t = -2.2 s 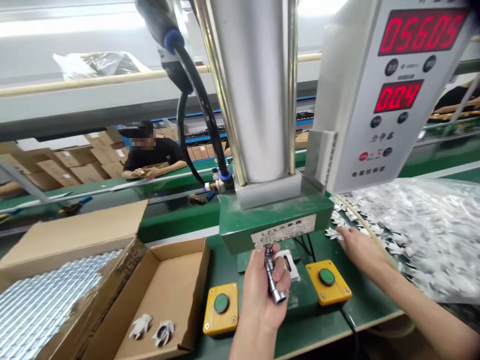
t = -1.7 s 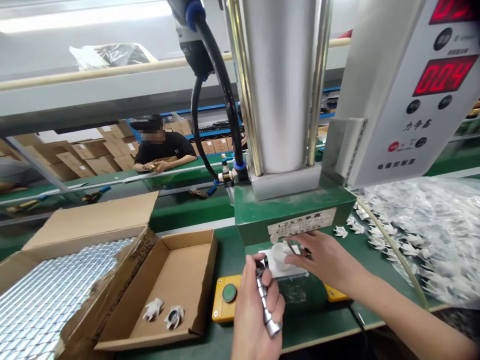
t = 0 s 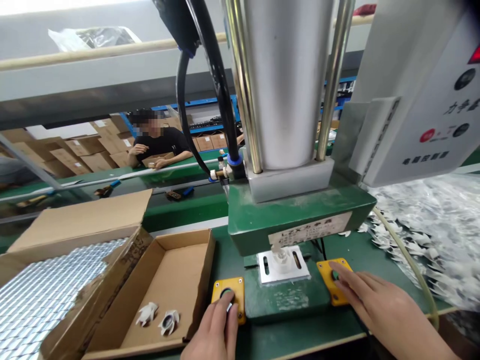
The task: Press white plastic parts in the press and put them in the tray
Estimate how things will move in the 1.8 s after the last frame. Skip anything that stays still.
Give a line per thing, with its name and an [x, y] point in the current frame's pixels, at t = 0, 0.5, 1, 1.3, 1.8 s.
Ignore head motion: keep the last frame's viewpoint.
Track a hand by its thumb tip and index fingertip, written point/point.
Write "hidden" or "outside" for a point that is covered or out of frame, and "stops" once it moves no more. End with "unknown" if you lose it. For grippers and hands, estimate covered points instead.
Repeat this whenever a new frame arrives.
stack of shiny metal rings: [229, 308] [227, 336] [255, 349] outside [249, 354]
white finned plastic part: [281, 255] [281, 255] [277, 262] [198, 291] [144, 313]
left hand: [232, 312]/[230, 294] [222, 291]/[240, 302] [245, 306]/[262, 304] [250, 327]/[269, 327] [246, 301]/[265, 306]
right hand: [342, 289]/[333, 266] [328, 272]/[318, 252] [271, 261]/[265, 251] [185, 272]/[189, 268] [317, 277]/[308, 268]

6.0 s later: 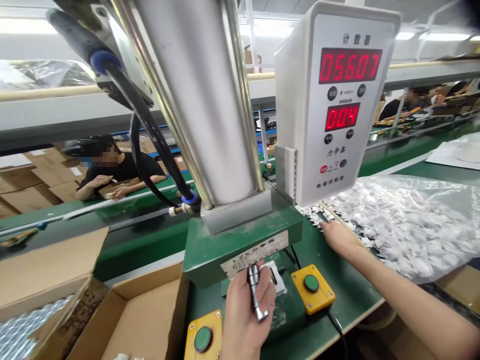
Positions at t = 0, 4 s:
stack of shiny metal rings: [256, 293] outside
white finned plastic part: [321, 221] [208, 320]
left hand: [262, 262]/[260, 267] outside/[240, 359]
right hand: [317, 229]/[321, 226] [191, 343]/[191, 316]

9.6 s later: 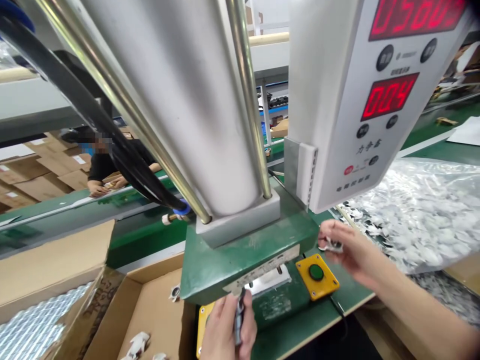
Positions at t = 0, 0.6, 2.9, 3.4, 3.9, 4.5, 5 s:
stack of shiny metal rings: [239, 318] [265, 276] hidden [227, 343] [230, 356] outside outside
white finned plastic part: [331, 245] hidden hidden [314, 281] [267, 302] outside hidden
left hand: [241, 279]/[251, 287] [258, 248]/[267, 248] unknown
right hand: [316, 231]/[314, 237] [306, 214]/[305, 210] [320, 289]/[311, 278] [301, 283]/[296, 268] [254, 288]/[266, 310] [193, 328]/[178, 317] [266, 327]/[256, 309]

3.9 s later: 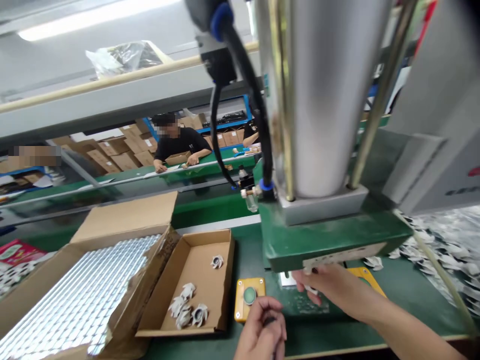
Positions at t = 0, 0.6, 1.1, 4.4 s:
stack of shiny metal rings: [269, 322] [276, 330] [283, 338] [300, 282]
white finned plastic part: [311, 289] [177, 295] hidden hidden
left hand: [280, 320]/[279, 313] [268, 331]/[278, 346] [300, 331]/[300, 317] [293, 250]/[294, 261]
right hand: [297, 273]/[308, 297] [239, 288]/[227, 275] [305, 311]/[295, 292] [343, 299]/[337, 270]

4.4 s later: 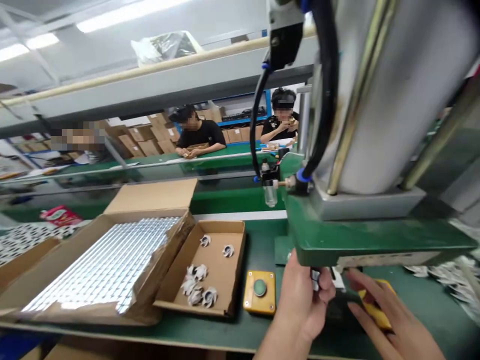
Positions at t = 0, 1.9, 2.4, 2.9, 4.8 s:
stack of shiny metal rings: [316, 281] [268, 319] hidden hidden hidden
white finned plastic part: hidden [316, 269] [334, 269] hidden [392, 306]
left hand: [311, 248]/[311, 259] [268, 279]/[277, 275] unknown
right hand: [358, 306]/[354, 277] [359, 288]/[350, 277] [333, 271]/[332, 277] [401, 257]/[388, 254] [375, 300]/[369, 290]

